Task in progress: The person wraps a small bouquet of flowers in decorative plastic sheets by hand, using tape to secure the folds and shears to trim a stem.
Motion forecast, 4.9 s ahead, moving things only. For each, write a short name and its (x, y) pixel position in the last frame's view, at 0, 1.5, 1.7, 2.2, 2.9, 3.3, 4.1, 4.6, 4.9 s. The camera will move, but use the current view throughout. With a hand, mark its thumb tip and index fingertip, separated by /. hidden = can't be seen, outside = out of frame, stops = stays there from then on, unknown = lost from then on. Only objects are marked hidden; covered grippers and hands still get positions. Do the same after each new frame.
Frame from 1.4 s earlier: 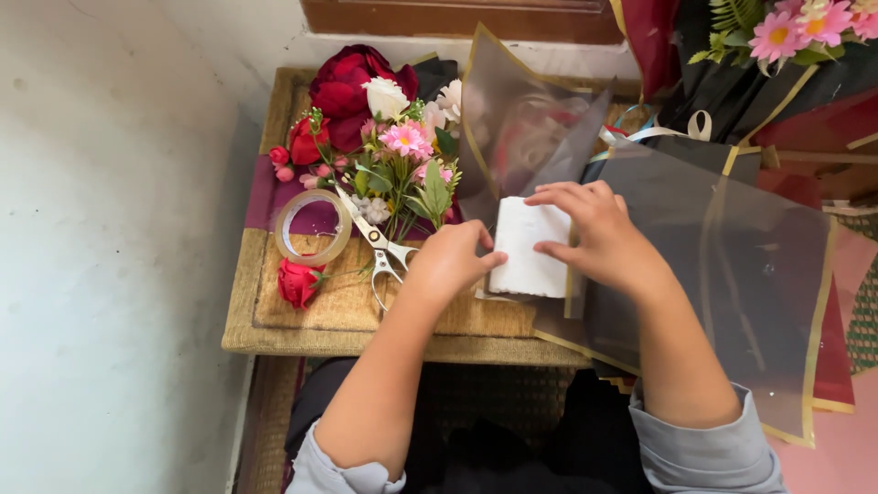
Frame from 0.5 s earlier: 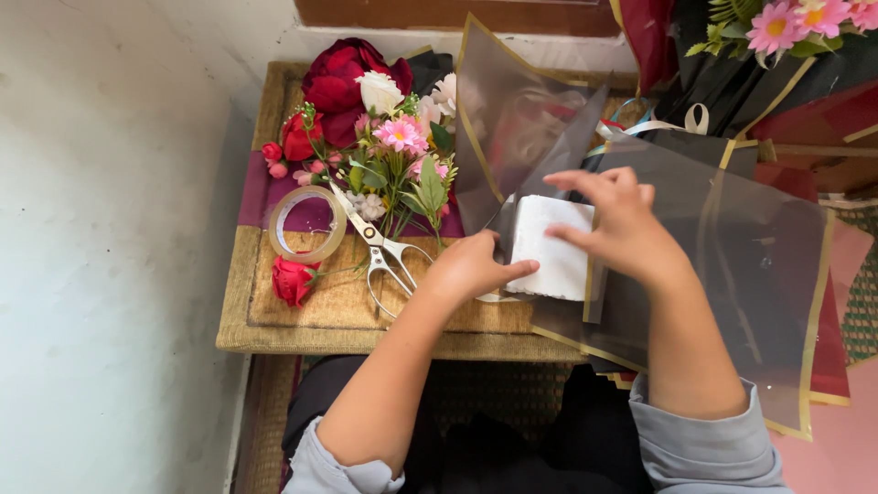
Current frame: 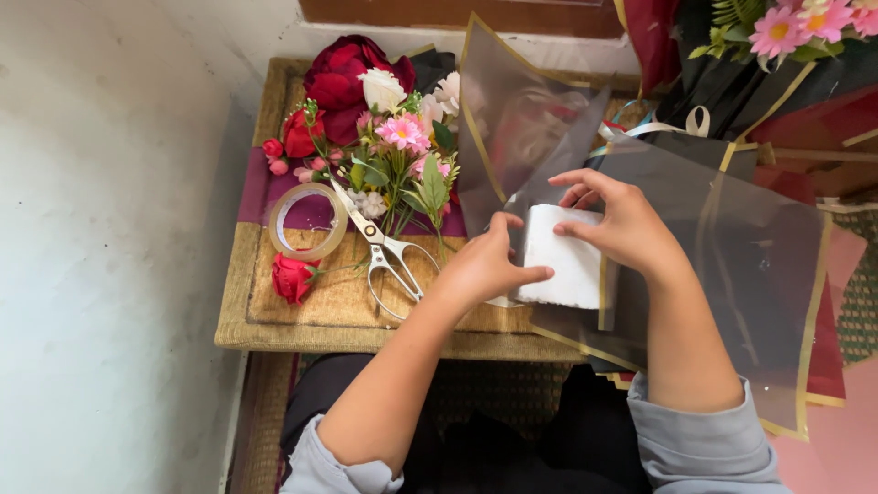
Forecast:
white foam block wrapped in translucent gold-edged sheet: (560, 248) (536, 236) (535, 236) (539, 236) (539, 213) (538, 211) (530, 213) stops
left hand: (554, 278)/(516, 231) (505, 239)/(524, 195) (516, 239)/(506, 185) (525, 258)/(509, 207) (519, 234)/(524, 187) (518, 235)/(524, 188) (514, 237)/(519, 189) (513, 236)/(518, 184) (514, 231)/(511, 182)
right hand: (557, 236)/(554, 186) (555, 232)/(558, 194) (560, 227)/(564, 191) (556, 229)/(561, 191) (565, 199)/(564, 180) (544, 212)/(551, 192) (553, 193)/(551, 191) (551, 186)/(552, 185) (541, 191)/(541, 192)

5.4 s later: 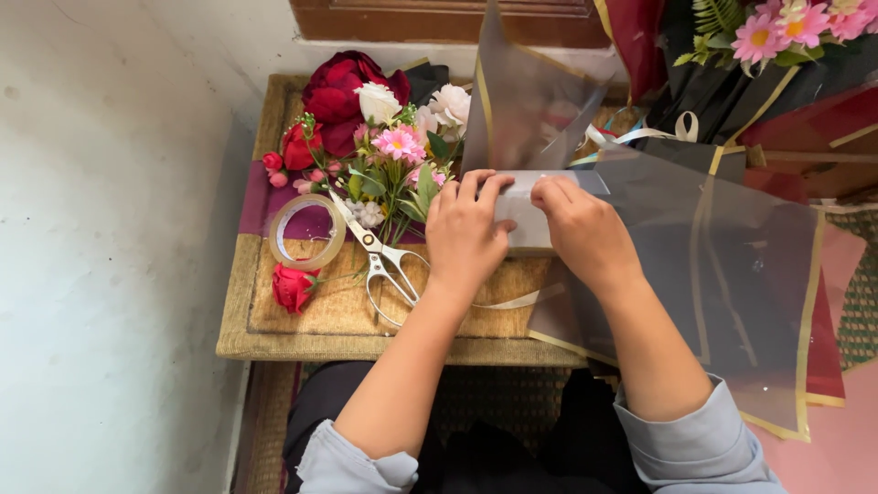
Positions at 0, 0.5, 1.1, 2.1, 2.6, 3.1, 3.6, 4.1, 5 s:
white foam block wrapped in translucent gold-edged sheet: (527, 210) (521, 209) (520, 206) (533, 210) (527, 213) (527, 210) (528, 207) (532, 214) (538, 242)
left hand: (512, 229)/(507, 184) (508, 227)/(505, 180) (511, 225)/(516, 182) (513, 228)/(518, 183) (513, 231)/(518, 189) (512, 231)/(515, 186) (511, 231)/(509, 184) (520, 228)/(524, 207) (501, 240)/(454, 218)
right hand: (542, 198)/(541, 203) (532, 202)/(541, 207) (534, 200)/(540, 207) (549, 184)/(540, 180) (535, 196)/(530, 187) (530, 205)/(531, 184) (531, 213)/(534, 186) (539, 223)/(539, 190) (547, 217)/(555, 198)

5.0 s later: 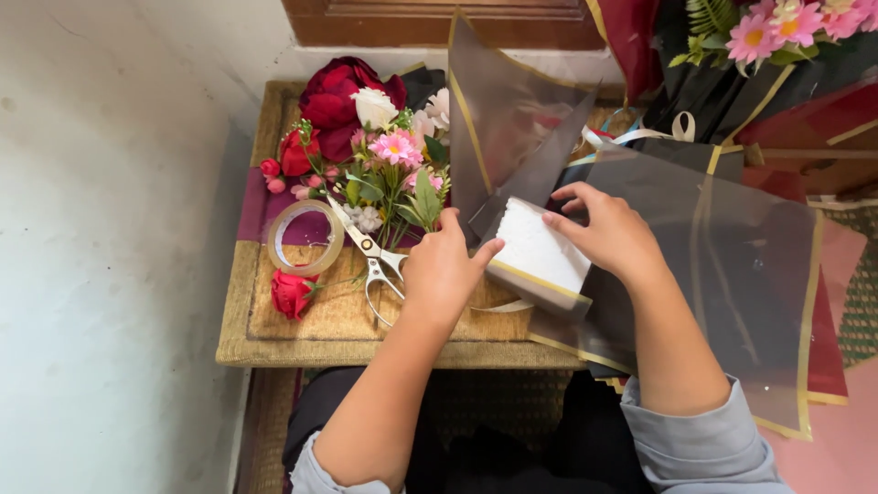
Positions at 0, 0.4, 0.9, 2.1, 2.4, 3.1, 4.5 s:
white foam block wrapped in translucent gold-edged sheet: (538, 244) (540, 246) (555, 172) (530, 177) (529, 179) (520, 183) (530, 178)
left hand: (500, 242)/(454, 221) (519, 272)/(496, 230) (529, 223)/(539, 180) (520, 212)/(484, 148) (514, 211)/(480, 155) (500, 202)/(477, 159) (540, 220)/(538, 175)
right hand: (546, 218)/(554, 200) (545, 221)/(550, 210) (587, 170)/(619, 139) (564, 186)/(589, 147) (558, 192)/(584, 151) (545, 200)/(562, 170) (550, 203)/(554, 169)

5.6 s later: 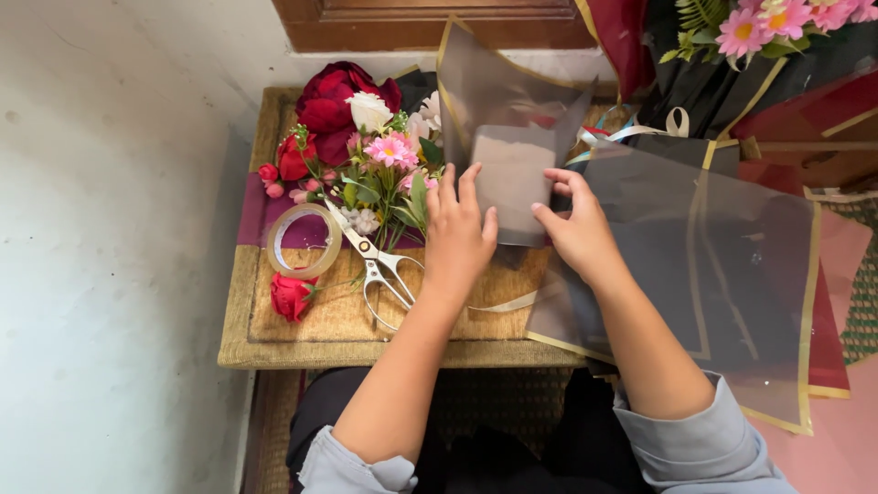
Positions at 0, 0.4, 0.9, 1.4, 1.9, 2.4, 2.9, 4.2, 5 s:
white foam block wrapped in translucent gold-edged sheet: (513, 182) (505, 183) (515, 192) (506, 197) (514, 189) (527, 215) (531, 222) (532, 224) (536, 231)
left hand: (491, 216)/(476, 166) (490, 214)/(475, 162) (488, 219)/(480, 171) (478, 223)/(457, 181) (490, 221)/(467, 169) (513, 249)/(492, 196) (515, 260)/(478, 211) (515, 254)/(488, 224) (519, 260)/(492, 223)
right hand: (531, 209)/(541, 174) (525, 209)/(544, 176) (539, 220)/(562, 177) (528, 224)/(566, 186) (540, 217)/(569, 174) (542, 245)/(569, 203) (549, 247)/(574, 205) (554, 248)/(578, 204) (562, 251)/(578, 203)

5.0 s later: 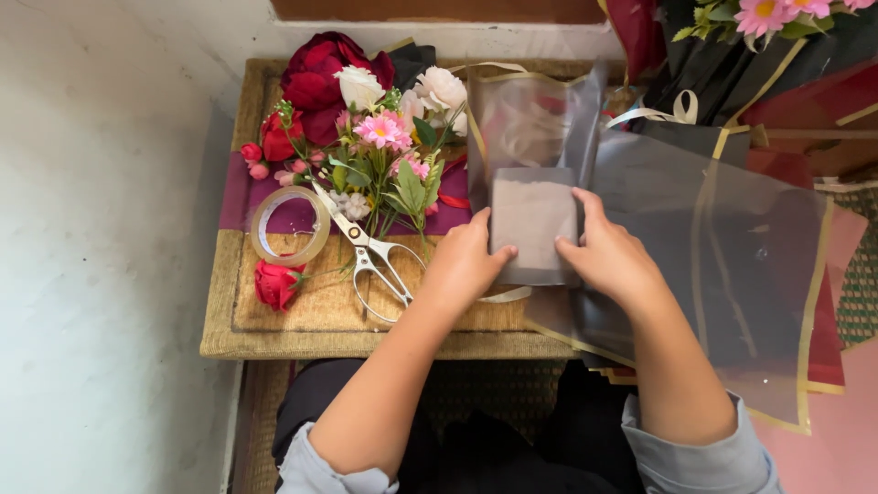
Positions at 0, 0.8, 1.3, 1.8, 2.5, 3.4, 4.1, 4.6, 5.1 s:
white foam block wrapped in translucent gold-edged sheet: (532, 220) (529, 217) (512, 165) (512, 157) (523, 154) (566, 200) (622, 199) stops
roll of clear tape: (289, 225) (289, 225) (289, 225) (289, 225) (289, 225) (289, 225) (289, 225) (289, 225) (369, 171)
left hand: (514, 250)/(487, 211) (512, 251)/(482, 219) (487, 225)/(440, 161) (475, 207)/(449, 144) (490, 208)/(465, 140) (548, 256)/(515, 211) (553, 284)/(544, 264) (524, 248)/(521, 238) (383, 196)/(381, 191)
right hand: (558, 242)/(577, 191) (556, 240)/(576, 203) (537, 207)/(569, 155) (523, 202)/(564, 158) (535, 200)/(563, 163) (602, 210)/(608, 177) (670, 215)/(679, 151) (596, 236)/(586, 201) (547, 262)/(532, 247)

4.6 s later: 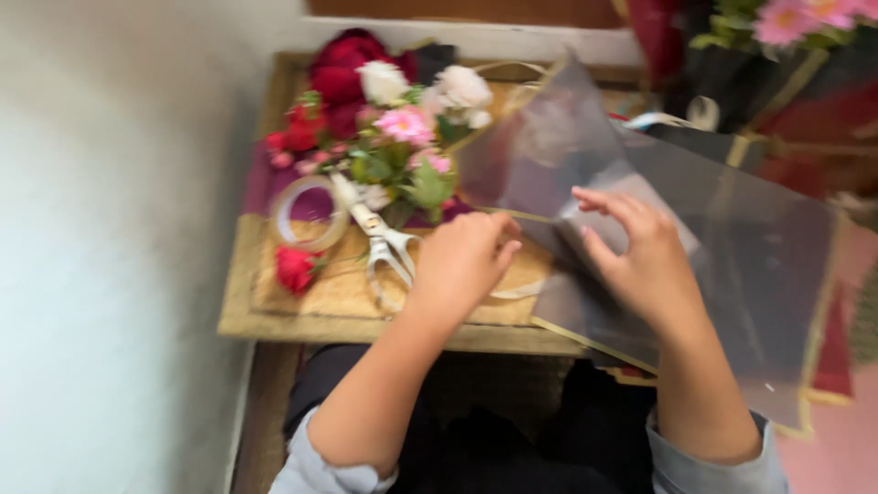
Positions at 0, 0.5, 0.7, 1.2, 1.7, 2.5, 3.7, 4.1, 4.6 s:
roll of clear tape: (310, 214) (362, 172) (384, 180) (511, 201) (520, 207) (488, 217) (443, 250) (457, 246) (488, 230)
left hand: (513, 247)/(511, 237) (378, 197)/(377, 193) (397, 209)/(386, 200) (512, 261)/(509, 238) (496, 249)/(492, 247) (460, 198)/(457, 159) (504, 234)/(510, 201) (512, 241)/(507, 211) (499, 233)/(491, 202)
right hand: (583, 235)/(574, 201) (537, 261)/(522, 246) (553, 252)/(539, 242) (552, 208)/(552, 168) (532, 253)/(562, 180) (535, 244)/(564, 209) (530, 237)/(525, 226) (555, 224)/(558, 204) (583, 213)/(596, 193)

